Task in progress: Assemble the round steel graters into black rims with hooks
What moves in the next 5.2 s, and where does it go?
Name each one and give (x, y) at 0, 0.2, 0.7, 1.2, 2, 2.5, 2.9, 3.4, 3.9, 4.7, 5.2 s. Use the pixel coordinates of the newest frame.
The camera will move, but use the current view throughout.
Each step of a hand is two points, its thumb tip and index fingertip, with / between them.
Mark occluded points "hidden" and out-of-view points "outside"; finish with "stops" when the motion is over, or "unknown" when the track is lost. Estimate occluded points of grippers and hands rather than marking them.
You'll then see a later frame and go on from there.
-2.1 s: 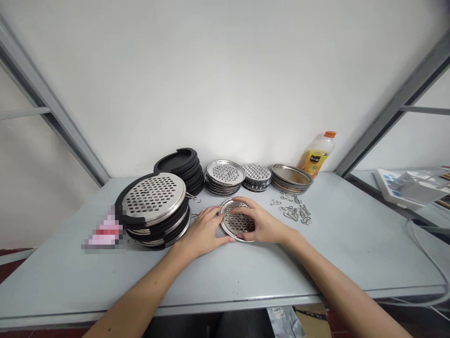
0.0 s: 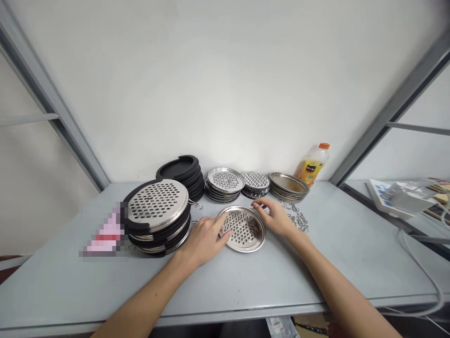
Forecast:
left hand: (230, 232)/(230, 215) (229, 230)/(232, 218) (237, 257)/(235, 214) (234, 247)/(228, 208) (237, 242)/(233, 219) (239, 265)/(230, 214) (241, 258)/(229, 213) stops
right hand: (255, 205)/(252, 207) (254, 206)/(251, 207) (255, 209)/(251, 212) (253, 210)/(251, 218) (249, 213)/(245, 218) (242, 218)/(237, 213) (241, 220)/(235, 212) (242, 218)/(234, 216) stops

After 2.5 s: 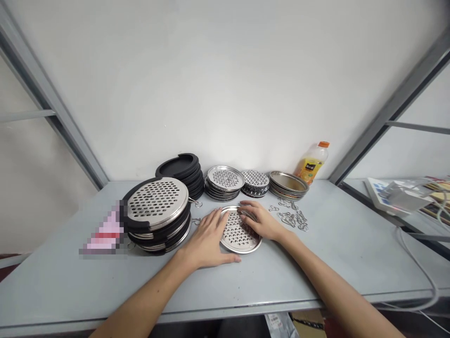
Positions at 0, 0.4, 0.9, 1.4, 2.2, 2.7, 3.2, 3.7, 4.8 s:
right hand: (243, 216)/(237, 211) (241, 218)/(235, 210) (242, 216)/(234, 214) (242, 214)/(236, 212) (241, 214)/(234, 213) (241, 213)/(235, 214) (248, 205)/(243, 202) (248, 209)/(240, 205) (235, 184)/(232, 180)

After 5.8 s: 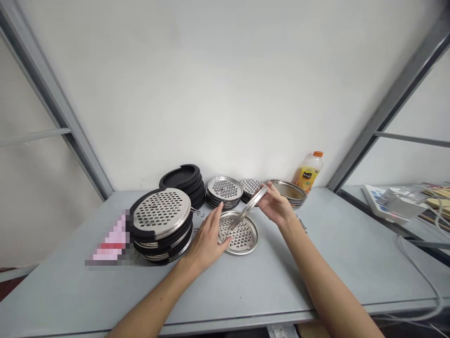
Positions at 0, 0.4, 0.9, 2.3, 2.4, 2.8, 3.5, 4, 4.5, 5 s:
perforated steel grater lid: (247, 208) (237, 212) (238, 219) (236, 228) (236, 229) (236, 230) (237, 231) (237, 232) (238, 232) (238, 228)
left hand: (229, 236)/(223, 203) (229, 236)/(221, 202) (237, 248)/(218, 200) (238, 251)/(220, 217) (238, 252)/(219, 218) (237, 254)/(219, 217) (237, 256)/(225, 217) (238, 257)/(222, 216) (239, 262)/(220, 221) (239, 252)/(232, 225)
right hand: (265, 187)/(267, 185) (252, 193)/(255, 189) (251, 200)/(245, 196) (242, 206)/(247, 220) (242, 206)/(246, 220) (240, 208)/(245, 222) (240, 213)/(238, 218) (239, 215)/(238, 218) (238, 215)/(233, 212) (238, 212)/(233, 209)

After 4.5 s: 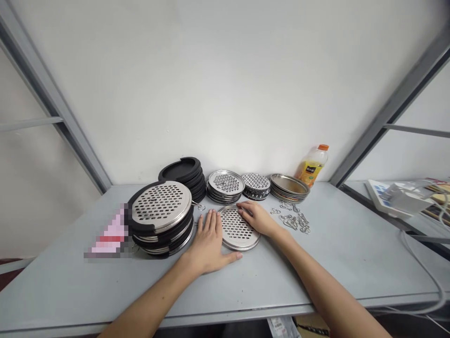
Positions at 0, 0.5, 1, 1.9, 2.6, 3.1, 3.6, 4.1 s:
round steel dish with perforated insert: (239, 232) (239, 228) (235, 212) (241, 205) (238, 211) (240, 205) (247, 204) (239, 214)
perforated steel grater lid: (238, 225) (239, 222) (234, 208) (239, 194) (238, 204) (238, 206) stops
left hand: (240, 255)/(221, 214) (240, 246)/(233, 218) (225, 216)/(225, 210) (223, 213)/(225, 209) (226, 218)/(225, 201) (220, 211)/(220, 201) (231, 222)/(222, 200) (224, 217)/(225, 205)
right hand: (239, 209)/(234, 206) (239, 206)/(234, 203) (248, 211)/(239, 199) (252, 213)/(243, 207) (252, 214)/(243, 202) (256, 212)/(240, 200) (262, 202)/(250, 194) (244, 221)/(234, 205)

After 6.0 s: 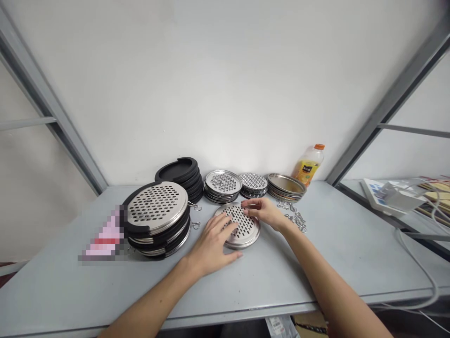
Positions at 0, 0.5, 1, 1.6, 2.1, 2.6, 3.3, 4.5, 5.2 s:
left hand: (238, 254)/(240, 225) (236, 248)/(231, 218) (235, 244)/(227, 215) (235, 242)/(222, 214) (235, 240)/(224, 212) (235, 241)/(225, 214) (235, 241)/(223, 213) (236, 243)/(226, 216) (236, 250)/(224, 212)
right hand: (242, 212)/(241, 207) (241, 215)/(239, 204) (239, 214)/(235, 202) (231, 224)/(231, 205) (234, 221)/(231, 205) (235, 221)/(230, 207) (241, 212)/(235, 208) (244, 210)/(240, 208) (247, 208)/(240, 204)

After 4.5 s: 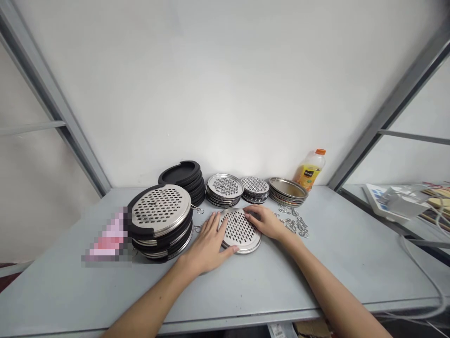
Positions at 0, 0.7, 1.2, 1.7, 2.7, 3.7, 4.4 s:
round steel dish with perforated insert: (239, 236) (239, 239) (243, 235) (239, 235) (253, 223) hidden (251, 223)
perforated steel grater lid: (239, 230) (239, 232) (243, 229) (238, 229) (253, 218) hidden (251, 219)
round black rim holder: (179, 173) (179, 173) (179, 173) (179, 173) (182, 173) (250, 220) (235, 235)
left hand: (237, 247)/(228, 219) (237, 254)/(226, 215) (239, 256)/(230, 222) (240, 249)/(231, 220) (199, 179)/(194, 173) (227, 235)/(240, 231) (204, 247)/(229, 236)
right hand: (245, 214)/(241, 212) (248, 212)/(242, 207) (250, 209)/(248, 208) (238, 224)/(237, 207) (253, 214)/(252, 204) (254, 218)/(246, 208) (252, 215)/(248, 207)

